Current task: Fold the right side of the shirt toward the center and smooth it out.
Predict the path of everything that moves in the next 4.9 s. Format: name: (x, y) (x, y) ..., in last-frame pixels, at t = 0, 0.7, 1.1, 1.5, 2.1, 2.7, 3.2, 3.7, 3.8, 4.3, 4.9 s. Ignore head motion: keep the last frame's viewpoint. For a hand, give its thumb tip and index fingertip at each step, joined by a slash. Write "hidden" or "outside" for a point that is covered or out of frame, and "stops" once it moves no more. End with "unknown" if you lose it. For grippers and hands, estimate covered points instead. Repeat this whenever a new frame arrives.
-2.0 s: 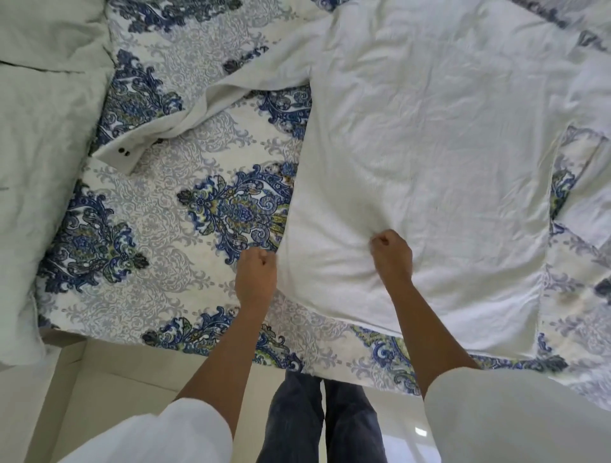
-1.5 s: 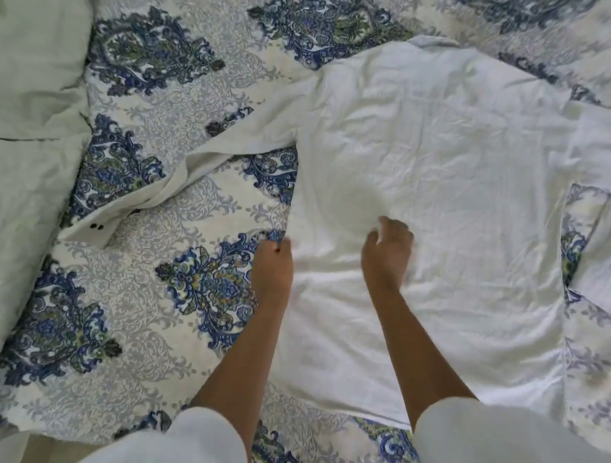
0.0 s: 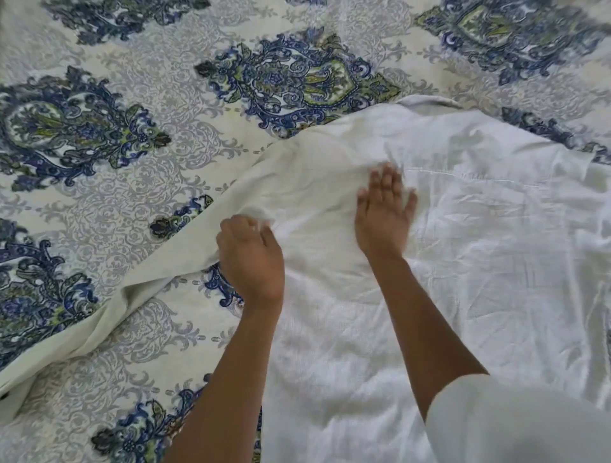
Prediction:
white long-sleeved shirt: (420, 305) (414, 287) (410, 296) (410, 296) (410, 296) (410, 296) (410, 296) (426, 315) (425, 317) (440, 331) (457, 359)
left hand: (261, 222)/(252, 224) (296, 135)/(289, 140) (338, 181)/(326, 150) (379, 211)/(365, 179) (449, 389)/(432, 345) outside outside/(309, 454) (279, 427)/(270, 414) (270, 414)/(264, 406) (256, 403)/(256, 415) (290, 382)/(286, 341)
right hand: (364, 191)/(376, 165) (370, 149)/(375, 122) (454, 185)/(458, 162) (533, 235)/(541, 216) (472, 385)/(491, 354) outside outside outside outside/(568, 459) (592, 461)/(582, 440) (600, 447)/(589, 410)

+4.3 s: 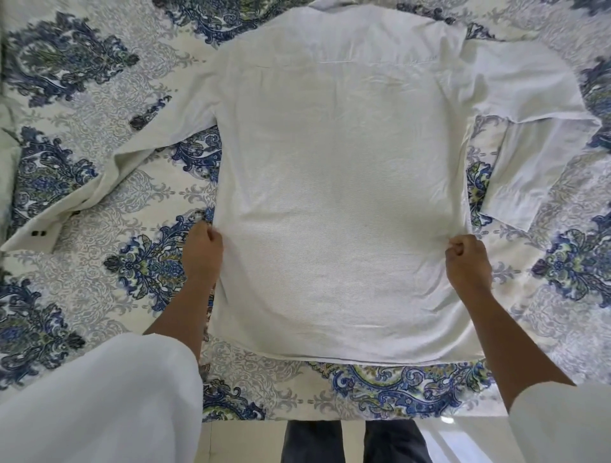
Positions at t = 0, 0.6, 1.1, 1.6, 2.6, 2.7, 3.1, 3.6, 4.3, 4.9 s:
white long-sleeved shirt: (344, 174) (343, 176) (343, 176) (372, 168) (478, 94) (499, 82) (455, 89) (355, 149) (373, 129) (375, 126)
left hand: (212, 231)/(213, 238) (236, 216)/(231, 188) (380, 233)/(385, 206) (501, 151)/(493, 148) (582, 57)/(588, 48) (578, 47)/(585, 34) (469, 28)/(462, 32) (420, 24)/(403, 29) (415, 7)/(411, 2) (486, 76)/(473, 52)
right hand: (453, 250)/(451, 242) (448, 229)/(450, 214) (501, 253)/(498, 233) (592, 189)/(578, 189) outside outside outside (599, 81)/(602, 71) (490, 45)/(495, 24) (496, 86)/(502, 65)

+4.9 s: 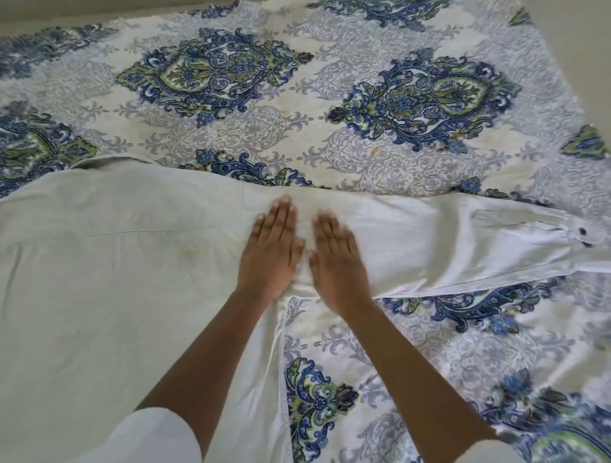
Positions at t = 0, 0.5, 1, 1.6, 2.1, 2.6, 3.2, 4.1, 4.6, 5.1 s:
white long-sleeved shirt: (129, 348) (190, 325) (300, 317) (325, 312) (243, 319) (193, 339) (212, 335) (125, 344) stops
left hand: (300, 237)/(289, 203) (414, 242)/(409, 204) (481, 243)/(470, 203) (476, 242)/(466, 205) (469, 243)/(458, 207) (409, 306)/(432, 279) (458, 296)/(469, 293) (338, 239)/(327, 204) (305, 266)/(301, 229) (282, 317)/(278, 282)
right hand: (314, 249)/(323, 217) (545, 235)/(542, 219) (589, 241)/(604, 240) outside/(601, 234) (483, 241)/(509, 214) (541, 284)/(562, 281) (548, 280)/(552, 286) (477, 255)/(487, 232) (346, 245)/(354, 218) (327, 289)/(339, 253)

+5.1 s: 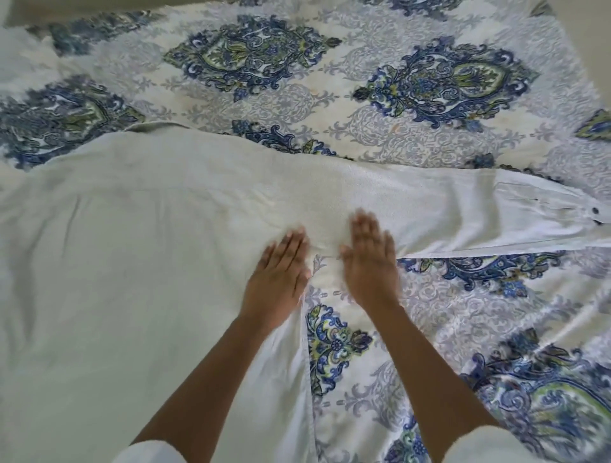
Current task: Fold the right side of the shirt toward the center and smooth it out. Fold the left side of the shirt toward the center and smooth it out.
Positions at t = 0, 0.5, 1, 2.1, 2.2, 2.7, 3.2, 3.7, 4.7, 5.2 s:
white long-sleeved shirt: (153, 305) (145, 321) (146, 330) (129, 354) (124, 355) (118, 374) (115, 387) (96, 403) (100, 413) (104, 413)
left hand: (304, 269)/(301, 240) (278, 370)/(284, 338) (281, 330)/(286, 293) outside outside outside outside outside outside outside
right hand: (347, 246)/(359, 215) (294, 320)/(302, 311) (316, 324)/(319, 321) outside outside outside outside outside outside outside

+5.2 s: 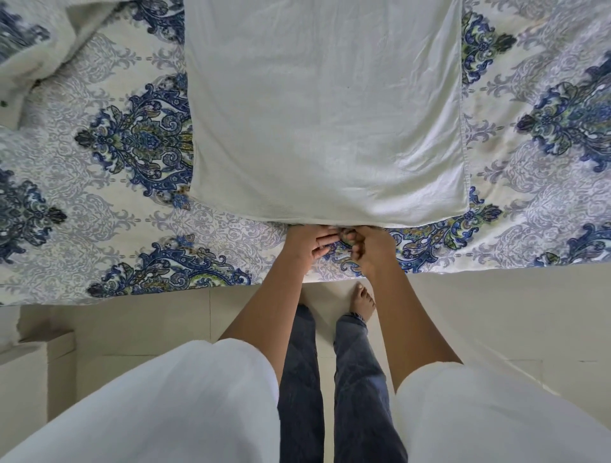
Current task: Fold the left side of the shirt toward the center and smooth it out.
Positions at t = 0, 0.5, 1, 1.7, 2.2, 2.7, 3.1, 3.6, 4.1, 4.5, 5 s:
white long-sleeved shirt: (325, 43) (328, 35) (321, 30) (316, 35) (317, 29) (318, 25) (320, 31) (313, 29) stops
left hand: (323, 229)/(336, 228) (196, 208)/(186, 194) (180, 199)/(183, 194) (184, 180)/(184, 189) (187, 184)/(187, 193) (305, 191)/(314, 167) (403, 213)/(414, 180) (336, 181)/(332, 156) (263, 115)/(250, 88) (286, 81)/(279, 53) (286, 31)/(279, 1)
right hand: (352, 229)/(353, 228) (315, 227)/(317, 228) (300, 225)/(299, 226) (311, 214)/(307, 223) (324, 216)/(320, 223) (437, 212)/(435, 217) (454, 209)/(463, 216) (367, 185)/(365, 164) (388, 122)/(405, 99) (310, 72)/(324, 42) (306, 26)/outside

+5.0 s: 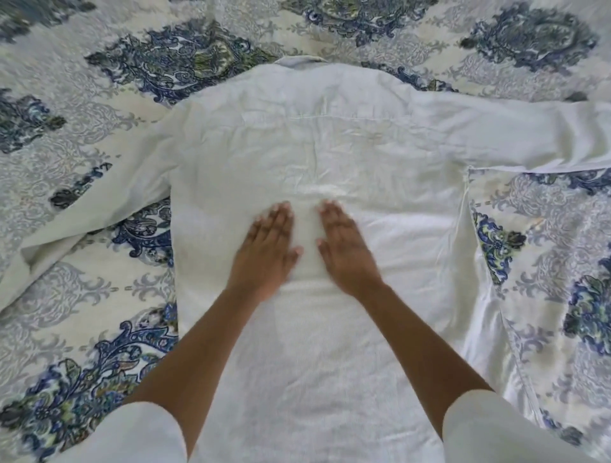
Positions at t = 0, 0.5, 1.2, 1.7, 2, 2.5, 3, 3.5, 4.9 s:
white long-sleeved shirt: (320, 243) (320, 243) (320, 243) (284, 223) (240, 223) (206, 229) (199, 220) (237, 212) (304, 214)
left hand: (298, 246)/(284, 210) (271, 214)/(256, 179) (201, 214)/(202, 186) (21, 309)/outside outside outside outside outside (172, 118)/(161, 116)
right hand: (318, 238)/(322, 208) (320, 189)/(329, 174) (256, 197)/(267, 176) (157, 219)/(144, 195) (118, 236)/(113, 221) (112, 240)/(106, 237) (91, 199)/(90, 200) (164, 208)/(162, 195) (169, 206)/(175, 212)

